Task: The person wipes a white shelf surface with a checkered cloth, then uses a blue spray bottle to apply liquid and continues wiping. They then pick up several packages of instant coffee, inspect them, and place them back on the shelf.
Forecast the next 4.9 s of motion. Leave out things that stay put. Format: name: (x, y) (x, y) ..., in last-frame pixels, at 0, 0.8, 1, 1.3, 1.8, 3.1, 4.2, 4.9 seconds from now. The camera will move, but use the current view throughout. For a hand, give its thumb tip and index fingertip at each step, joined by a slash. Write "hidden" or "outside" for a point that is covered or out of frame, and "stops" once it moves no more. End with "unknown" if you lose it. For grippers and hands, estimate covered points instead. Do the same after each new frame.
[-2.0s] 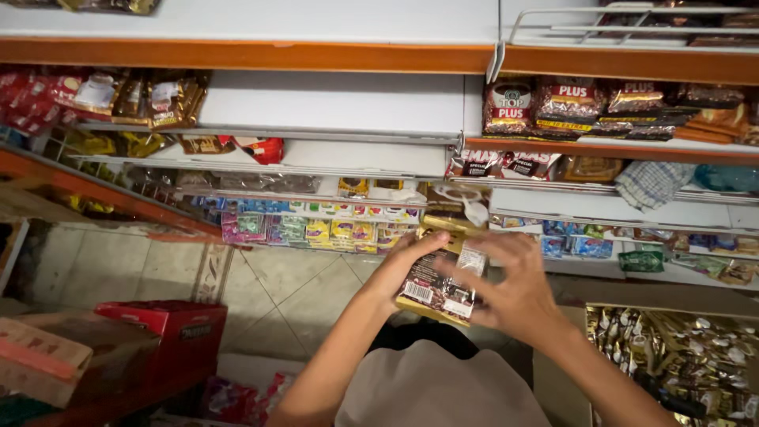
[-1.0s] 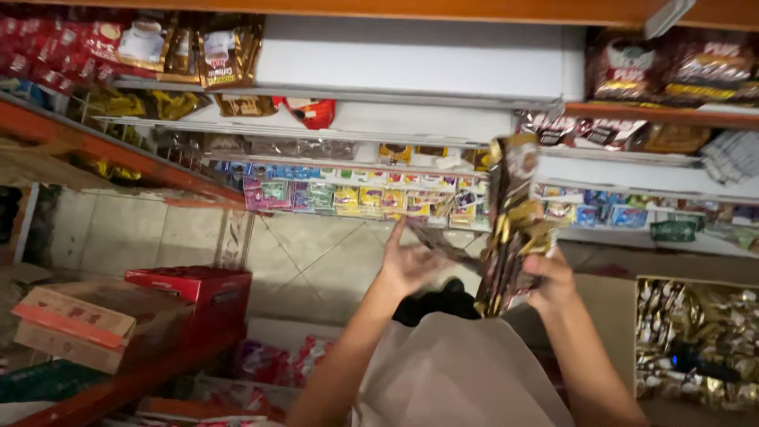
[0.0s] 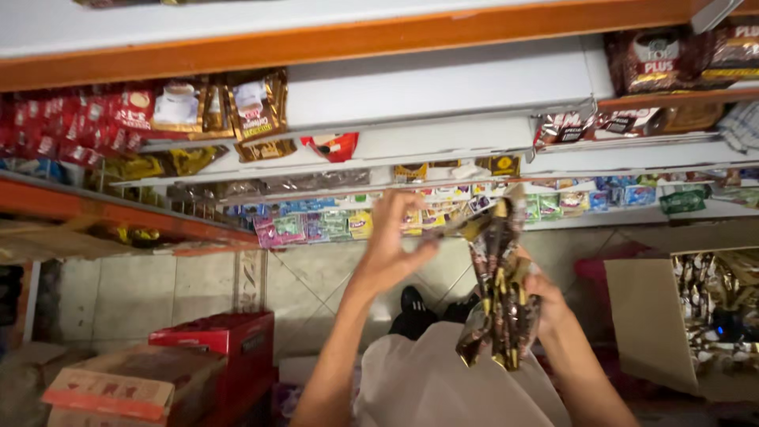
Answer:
small bundle of brown and gold coffee sachets: (498, 285) (509, 159) (518, 115) (526, 74) (533, 40) stops
large bundle of gold ABC coffee sachet strips: outside outside outside outside outside outside (327, 89) (388, 169)
left hand: (432, 237)/(418, 215) (490, 128)/(497, 127) (479, 84)/(486, 83) (496, 74)/(477, 68) (484, 106)/(473, 88) outside (273, 58)/outside (387, 225)/(346, 125)
right hand: (527, 281)/(490, 236) (526, 183)/(549, 136) (546, 144)/(561, 112) (544, 103)/(561, 69) (518, 131)/(517, 118) outside (350, 95)/outside (419, 235)/(427, 178)

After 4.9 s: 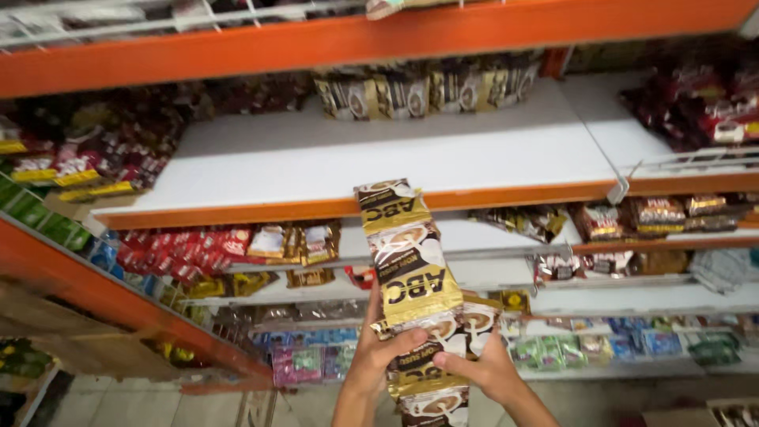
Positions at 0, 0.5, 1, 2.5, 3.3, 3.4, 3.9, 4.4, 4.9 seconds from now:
large bundle of gold ABC coffee sachet strips: (417, 302) (436, 299) (464, 362) (471, 335) (479, 355) (488, 366) (488, 387) (453, 345) (416, 238)
left hand: (422, 336)/(394, 268) (423, 275)/(420, 256) (388, 289)/(387, 297) (432, 360)/(441, 333) (381, 356)/(404, 390) (391, 358)/(419, 388) (440, 388)/(442, 360) (450, 371)/(446, 320) (423, 285)/(415, 249)
right hand: (441, 358)/(446, 312) (454, 362)/(466, 323) (508, 417)/(494, 355) (516, 310)/(495, 314) (528, 355)/(501, 332) (531, 359)/(503, 336) (548, 393)/(526, 376) (487, 339)/(468, 336) (460, 231)/(442, 225)

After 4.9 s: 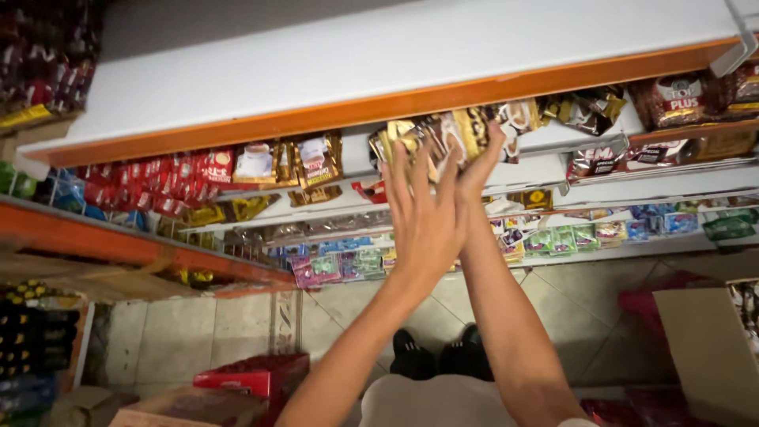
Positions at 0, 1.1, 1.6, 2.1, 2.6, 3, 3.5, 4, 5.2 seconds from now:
large bundle of gold ABC coffee sachet strips: (451, 140) (456, 121) (453, 127) (442, 118) stops
left hand: (457, 197)/(447, 153) (429, 167)/(435, 128) (436, 160)/(435, 135) (430, 158)/(419, 135) (415, 164)/(408, 140) (415, 176)/(408, 160) (389, 110)/(366, 67) (451, 71)/(433, 37) outside
right hand: (497, 121)/(471, 113) (490, 118)/(502, 129) (464, 151)/(480, 117) (461, 149)/(465, 122) (460, 163)/(462, 135) (458, 173)/(459, 152) (472, 103)/(485, 46) (556, 88)/(571, 41) outside

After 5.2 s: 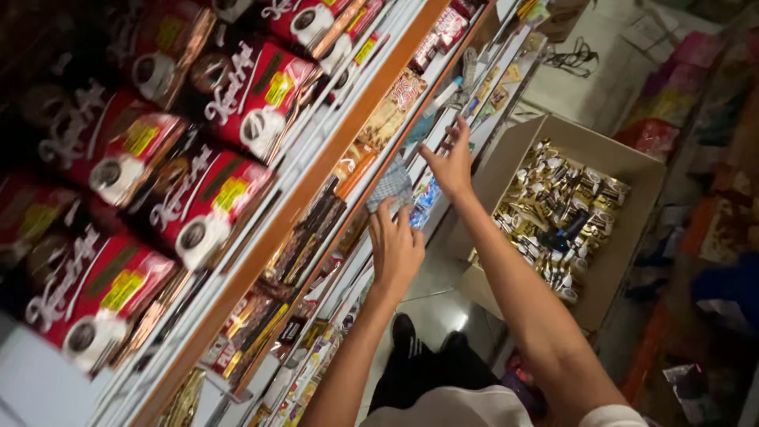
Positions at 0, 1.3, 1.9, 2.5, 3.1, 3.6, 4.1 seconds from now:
blue spray bottle: (425, 122) (555, 225) (501, 292) outside outside outside outside
beige checkered cloth: (471, 65) (471, 65) (397, 273) outside outside outside outside
left hand: (413, 229)/(407, 207) (421, 110)/(421, 102) (387, 270)/(378, 263) outside outside outside outside
right hand: (421, 149)/(460, 118) (564, 199)/(549, 184) (459, 238)/(439, 245) outside outside outside outside

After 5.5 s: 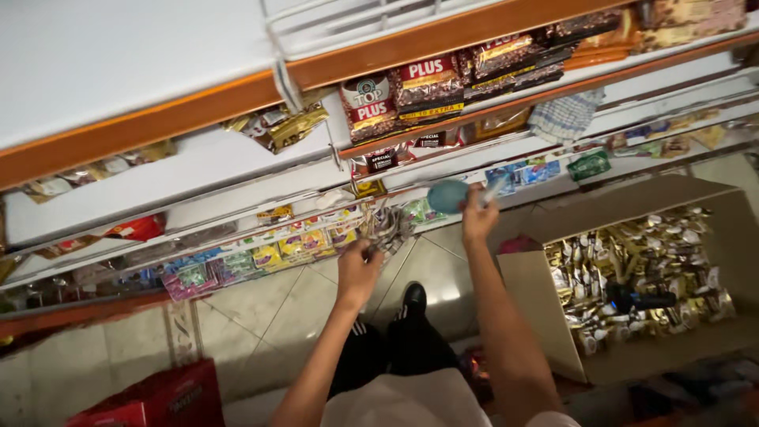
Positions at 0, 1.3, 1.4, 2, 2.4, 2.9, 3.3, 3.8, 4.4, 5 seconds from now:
blue spray bottle: (453, 196) (419, 174) stops
beige checkered cloth: (387, 228) (358, 276) (334, 272) (195, 311) (105, 286) (222, 288) (333, 237) outside (22, 43) outside
left hand: (378, 250)/(372, 248) (315, 254)/(330, 252) (294, 266)/(299, 245) (151, 333)/(77, 272) (119, 303)/(144, 270) (156, 310)/(182, 251) (104, 287)/(60, 247) outside outside outside
right hand: (474, 186)/(473, 188) (385, 265)/(375, 244) (357, 262)/(353, 247) (283, 280)/(224, 264) (108, 338)/(138, 280) (294, 274)/(224, 268) (346, 220)/(303, 197) outside outside outside

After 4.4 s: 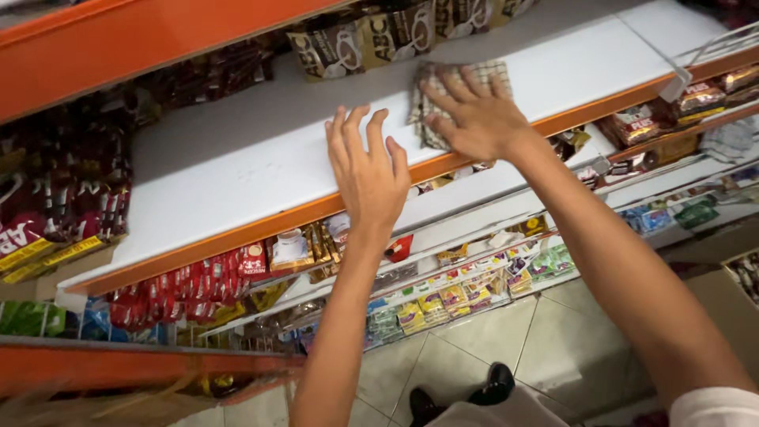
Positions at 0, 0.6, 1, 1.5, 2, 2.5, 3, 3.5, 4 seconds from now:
beige checkered cloth: (457, 101) (402, 114) (561, 73) (441, 137) (545, 107) (452, 136) (480, 97) (323, 172) (419, 118)
left hand: (389, 141)/(382, 114) (321, 157)/(315, 139) (325, 150)/(310, 131) (335, 145)/(297, 125) (333, 144)/(297, 125) (342, 148)/(316, 128) (171, 236)/(157, 217) (159, 230)/(145, 215) (148, 247)/(146, 230)
right hand: (435, 116)/(432, 84) (377, 140)/(372, 118) (545, 74)/(534, 47) (436, 156)/(414, 130) (546, 116)/(524, 83) (451, 153)/(433, 125) (466, 107)/(469, 72) (328, 186)/(336, 192) (399, 121)/(401, 99)

